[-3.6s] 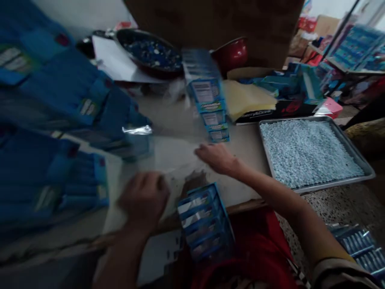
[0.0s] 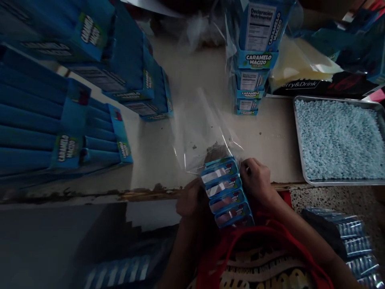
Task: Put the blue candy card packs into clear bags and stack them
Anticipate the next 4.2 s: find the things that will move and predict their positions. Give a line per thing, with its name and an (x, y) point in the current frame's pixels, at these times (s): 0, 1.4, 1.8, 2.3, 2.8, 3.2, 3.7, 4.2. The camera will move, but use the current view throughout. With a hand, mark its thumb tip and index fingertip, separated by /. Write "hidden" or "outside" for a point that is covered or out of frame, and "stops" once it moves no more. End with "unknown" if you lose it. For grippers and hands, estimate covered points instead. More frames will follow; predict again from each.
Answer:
blue candy card pack: (227, 194) (247, 194) (250, 196) (245, 195) (250, 190) (250, 188) (255, 188) (255, 188)
clear plastic bag: (206, 138) (247, 161) (251, 168) (248, 164) (250, 167) (251, 168) (256, 169) (256, 171)
left hand: (200, 185)/(201, 182) (231, 178)/(227, 178) (231, 183)/(232, 184) (231, 213)/(235, 205) (234, 200)/(233, 200) (234, 196)/(234, 191) (235, 192)/(237, 194) (239, 188)/(240, 190)
right hand: (243, 165)/(242, 170) (265, 181)/(266, 185) (270, 182)/(268, 188) (270, 205)/(273, 215) (273, 194)/(275, 206) (272, 191)/(269, 191) (276, 189)/(276, 198) (274, 192)/(273, 196)

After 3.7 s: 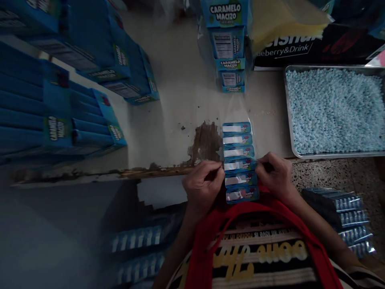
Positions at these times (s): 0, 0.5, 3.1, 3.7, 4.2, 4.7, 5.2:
blue candy card pack: (240, 162) (239, 162) (237, 162) (243, 141) (241, 141) (241, 141) (248, 140)
clear plastic bag: (239, 143) (238, 144) (238, 157) (243, 141) (241, 141) (243, 141) (249, 141)
left hand: (218, 164)/(221, 167) (221, 160)/(222, 162) (224, 191)/(218, 171) (235, 177)/(222, 157) (230, 180)/(218, 161) (244, 162)/(242, 145) (239, 181)/(245, 183)
right hand: (259, 161)/(259, 170) (256, 163)/(256, 167) (254, 195)/(255, 178) (253, 175)/(255, 161) (257, 173)/(257, 167) (264, 163)/(264, 166) (276, 171)/(274, 173)

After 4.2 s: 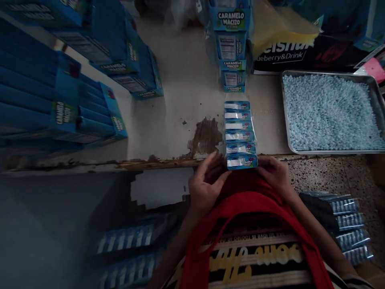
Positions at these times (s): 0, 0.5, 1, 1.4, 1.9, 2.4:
clear plastic bag: (240, 135) (242, 133) (247, 133) (246, 133) (245, 134) (245, 137)
left hand: (228, 171)/(217, 153) (242, 154)/(241, 137) (238, 170)/(243, 170) (238, 172)/(227, 159) (229, 164)/(233, 164) (232, 178)/(238, 175)
right hand: (255, 167)/(255, 161) (261, 155)/(262, 158) (273, 164)/(271, 165) (266, 167)/(270, 158) (267, 157)/(266, 156) (265, 173)/(265, 166)

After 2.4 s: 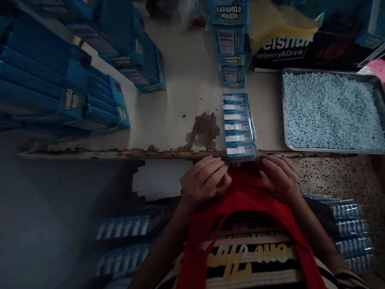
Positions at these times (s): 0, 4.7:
blue candy card pack: (239, 127) outside
clear plastic bag: (239, 129) outside
right hand: (259, 168)/(259, 159) (293, 28)/(308, 39)

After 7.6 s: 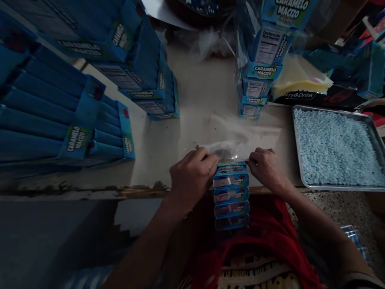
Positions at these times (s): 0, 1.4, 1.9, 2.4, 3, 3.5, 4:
blue candy card pack: (231, 197) (232, 199) (230, 201) (233, 191) (233, 177) (231, 171) (235, 189)
clear plastic bag: (227, 144) (227, 139) (230, 191) (237, 197) (233, 182) (232, 177) (237, 199)
left hand: (216, 157)/(216, 161) (215, 181)/(216, 181) (226, 234)/(231, 225) (229, 220)/(219, 198) (227, 210)/(222, 195) (229, 206)/(228, 204) (211, 198)/(209, 170)
right hand: (248, 160)/(250, 165) (250, 187)/(246, 190) (262, 233)/(267, 233) (248, 227)/(246, 196) (246, 205)/(242, 195) (247, 199)/(243, 194) (256, 191)/(247, 163)

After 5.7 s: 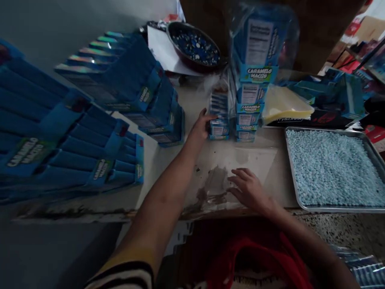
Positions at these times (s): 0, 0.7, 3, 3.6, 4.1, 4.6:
blue candy card pack: (114, 72) (114, 72) (219, 210) (230, 226) (223, 222) (223, 222)
clear plastic bag: (232, 181) (219, 203) (260, 146) (238, 152) (214, 174) (220, 172)
left hand: (220, 112)/(216, 109) (207, 219)/(209, 186) (191, 250)/(201, 221) (215, 282)/(225, 229) (211, 174)/(216, 171) (212, 174)/(209, 180)
right hand: (227, 192)/(225, 179) (246, 190)/(240, 187) (259, 156)/(259, 163) (231, 166)/(231, 170) (222, 174)/(225, 176) (233, 180)/(234, 177)

